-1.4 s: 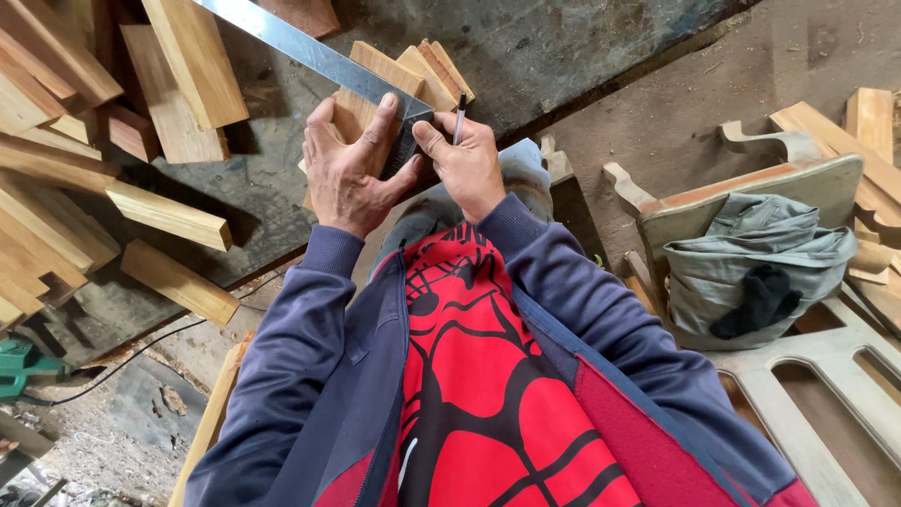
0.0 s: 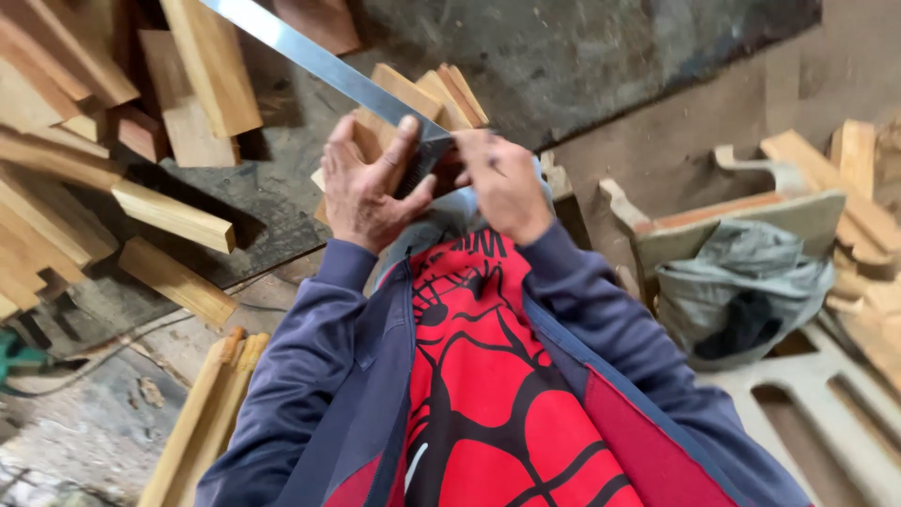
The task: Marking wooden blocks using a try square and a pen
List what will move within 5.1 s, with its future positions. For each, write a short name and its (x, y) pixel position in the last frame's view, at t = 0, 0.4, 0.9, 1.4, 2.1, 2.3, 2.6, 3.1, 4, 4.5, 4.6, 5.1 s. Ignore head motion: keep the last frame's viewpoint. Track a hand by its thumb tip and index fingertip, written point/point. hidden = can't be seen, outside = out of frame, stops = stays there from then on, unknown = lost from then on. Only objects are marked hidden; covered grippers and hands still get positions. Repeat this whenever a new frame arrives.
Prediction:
metal try square with black handle: (369, 94) (375, 77) (394, 74) (401, 76) (400, 75) (392, 66) outside (652, 26) (593, 25) (593, 25) (593, 25) (606, 1)
pen with black tip: hidden (412, 83) (409, 94) (441, 98) (482, 94) (454, 115) (569, 97) (748, 69) outside outside outside outside
tan wooden block: (383, 127) (365, 141) (363, 155) (367, 159) (363, 158) (363, 155) (370, 153) (234, 118) outside outside hidden hidden
pale wooden block with a knot: (439, 99) (439, 99) (439, 99) (439, 99) (439, 99) (439, 99) (439, 99) (439, 99) (439, 99) (439, 99) (439, 99) (395, 147)
left hand: (434, 177)/(411, 123) (429, 174)/(399, 124) (420, 169)/(394, 118) (422, 171)/(396, 119) (423, 171)/(398, 118) (425, 174)/(395, 119) (384, 206)/(323, 155) (268, 186)/(227, 132) outside (393, 157)/(375, 151) (383, 140)/(325, 125) (404, 184)/(362, 137)
right hand: (460, 135)/(449, 162) (386, 91)/(384, 67) (387, 94)/(378, 93) (414, 104)/(412, 101) (450, 101)/(457, 113) (425, 127)/(446, 140) (543, 72)/(532, 74) (714, 78)/(704, 72) outside outside outside (646, 7)/outside

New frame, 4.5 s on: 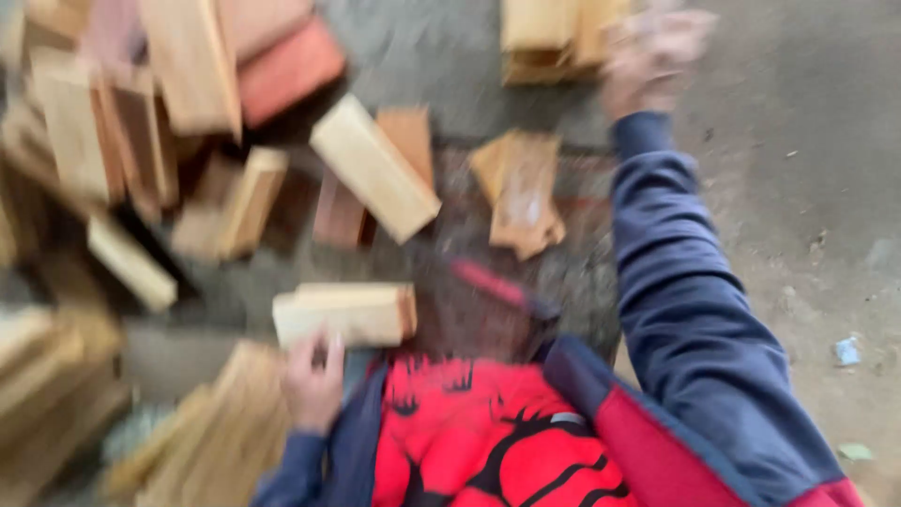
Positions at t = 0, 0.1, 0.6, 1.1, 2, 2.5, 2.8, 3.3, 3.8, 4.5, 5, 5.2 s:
metal try square with black handle: (507, 293) (507, 293) (521, 281) (551, 381) (393, 393) (386, 350) stops
pen with black tip: (604, 251) (594, 264) (552, 315) (529, 500) (396, 422) (407, 353) (411, 354) (409, 354) (408, 354) (416, 366) (392, 356) (390, 353)
pale wooden block with a knot: (338, 318) (338, 318) (340, 323) (322, 333) (300, 332) (329, 315) (338, 317) stops
left hand: (335, 343)/(325, 329) (335, 327)/(300, 301) (333, 344)/(322, 313) (304, 341)/(290, 334) (321, 395)/(333, 385) (335, 298)/(338, 291) (343, 300)/(345, 290) stops
right hand: (621, 26)/(627, 26) (672, 89)/(682, 96) (531, 320)/(560, 315) (507, 458)/(527, 457) (376, 419)/(371, 436) (391, 336)/(398, 328) (395, 337)/(401, 328) (393, 336)/(400, 327) (392, 335)/(399, 327) (435, 349)/(416, 328) (379, 334)/(386, 333) (380, 332)/(383, 332)

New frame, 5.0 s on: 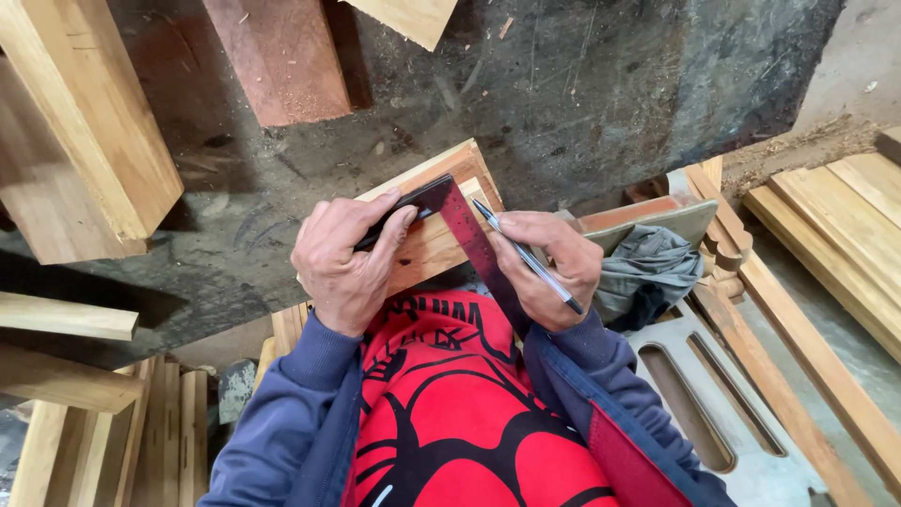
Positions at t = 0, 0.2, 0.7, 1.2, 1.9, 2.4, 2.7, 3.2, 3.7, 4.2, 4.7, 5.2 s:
metal try square with black handle: (472, 237) (472, 237) (476, 238) (479, 256) (780, 376) (442, 184) (439, 179) (439, 177) (439, 179) (443, 184) (468, 181) outside
pen with black tip: (528, 256) (526, 254) (544, 295) (622, 356) (673, 418) (519, 281) (525, 280) (526, 282) (597, 309) (545, 319) (537, 301) (811, 319)
pale wooden block with a knot: (422, 242) (423, 242) (426, 243) (435, 262) (410, 290) (404, 296) (398, 279) (399, 266) (399, 265) (403, 269) (405, 286) (400, 259)
left hand: (409, 206)/(397, 192) (411, 206)/(398, 193) (412, 206)/(399, 194) (406, 224)/(402, 214) (417, 317)/(424, 267) (468, 347)/(458, 278) (446, 312)/(466, 284) (452, 304)/(470, 276) (452, 304)/(471, 277) (455, 307)/(472, 277) (461, 312)/(475, 277) (449, 274)/(370, 243)
right hand: (486, 233)/(500, 226) (489, 230)/(497, 227) (508, 267)/(507, 264) (580, 322)/(551, 302) (652, 397)/(660, 364) (471, 290)/(471, 273) (474, 286)/(474, 279) (480, 285)/(475, 271) (599, 269)/(555, 243) (525, 316)/(524, 305) (490, 285)/(485, 279) (828, 271)/(829, 289)

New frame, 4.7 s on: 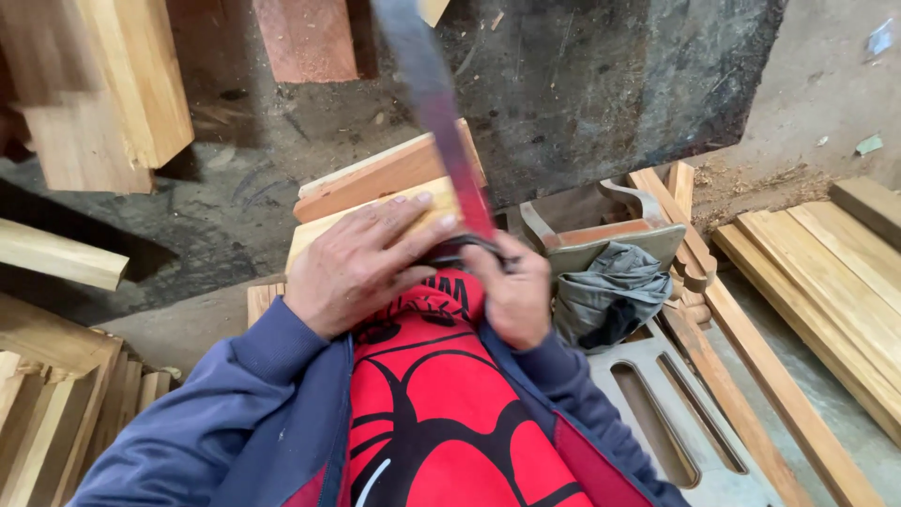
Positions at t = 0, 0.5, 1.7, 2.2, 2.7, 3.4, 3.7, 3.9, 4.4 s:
metal try square with black handle: (450, 148) (857, 211) (717, 74) (752, 66) (645, 73) (604, 233) (445, 188) (452, 191) (457, 195)
pen with black tip: (507, 262) (747, 296) (694, 233) (711, 248) (711, 225) (642, 324) (631, 205) (509, 169) (509, 159)
pale wooden block with a knot: (387, 223) (385, 212) (387, 224) (409, 185) (380, 199) (380, 269) (399, 229) (392, 207) (405, 206)
left hand: (436, 259)/(451, 222) (428, 237)/(358, 196) (389, 234)/(354, 253) (422, 209)/(430, 193) (350, 212)/(352, 182) (530, 327)/(555, 311) (371, 183)/(366, 166) (379, 158)/(380, 145) (381, 159)/(385, 144)
right hand: (465, 244)/(461, 240) (759, 252)/(761, 268) (673, 200)/(681, 219) (690, 214)/(685, 213) (682, 186)/(688, 176) (575, 295)/(593, 298) (567, 181)/(568, 165) (472, 170)/(470, 154) (473, 166)/(472, 158)

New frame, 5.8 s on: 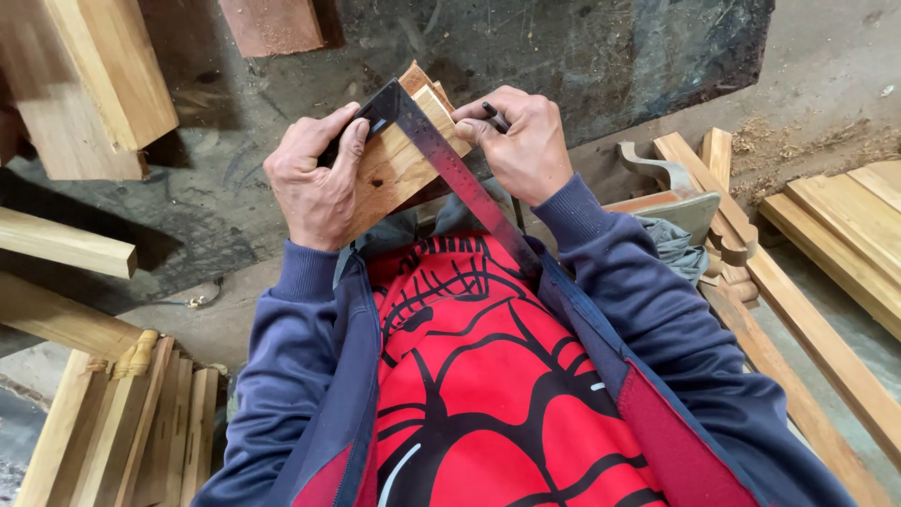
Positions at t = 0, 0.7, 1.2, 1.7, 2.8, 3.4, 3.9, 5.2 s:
metal try square with black handle: (439, 155) (725, 276) (781, 239) (570, 129) (336, 111) (338, 112) stops
pen with black tip: (494, 117) (628, 245) (720, 333) (636, 242) (452, 168) (453, 169) (455, 170) (460, 174)
pale wooden block with a knot: (391, 166) (387, 258) (391, 207) (358, 176) (370, 170) (370, 170) (371, 170) (370, 156)
left hand: (359, 123)/(356, 108) (578, 383)/(612, 371) (342, 198)/(435, 166) (385, 228)/(320, 205) (423, 192)/(403, 148) (424, 191)/(403, 147) (424, 190)/(404, 148) (412, 188)/(396, 144)
right hand: (463, 125)/(456, 121) (647, 333)/(615, 311) (728, 286)/(719, 292) (610, 209)/(616, 197) (421, 160)/(411, 155) (420, 160)/(409, 158) (421, 161)/(410, 159) (428, 166)/(418, 163)

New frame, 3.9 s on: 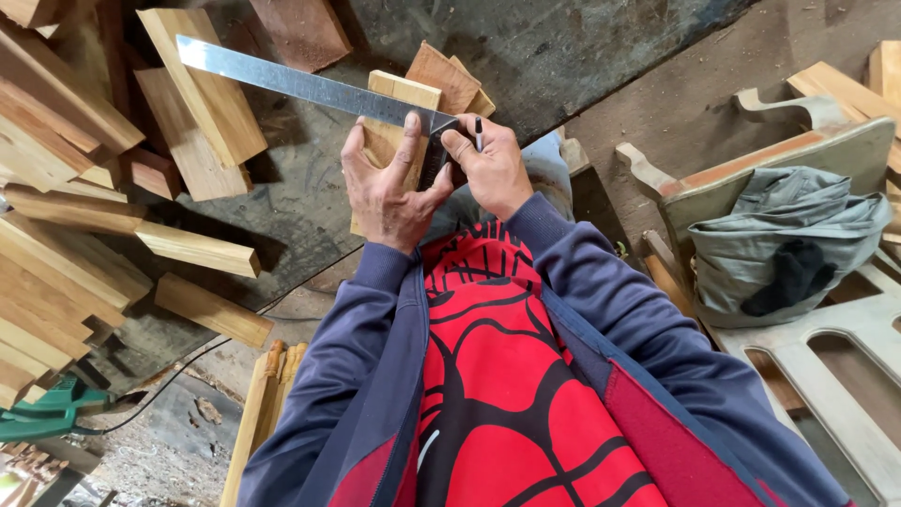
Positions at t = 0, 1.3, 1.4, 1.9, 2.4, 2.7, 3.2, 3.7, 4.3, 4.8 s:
metal try square with black handle: (359, 101) (363, 101) (363, 101) (363, 103) (351, 100) (342, 97) (353, 94) (372, 96) stops
pen with black tip: (479, 135) (478, 135) (478, 135) (479, 135) (507, 104) (390, 76) (398, 75) (392, 90) (433, 118) (462, 129)
pale wooden block with a knot: (390, 145) (390, 134) (390, 134) (391, 135) (381, 130) (362, 134) (342, 142) (340, 151) stops
right hand: (444, 132)/(435, 134) (444, 132)/(438, 134) (442, 130)/(438, 136) (442, 132)/(438, 135) (509, 67)/(486, 85) (382, 77)/(367, 59) (387, 74)/(383, 62) (390, 95)/(383, 90) (430, 123)/(416, 121) (429, 139)/(443, 139)

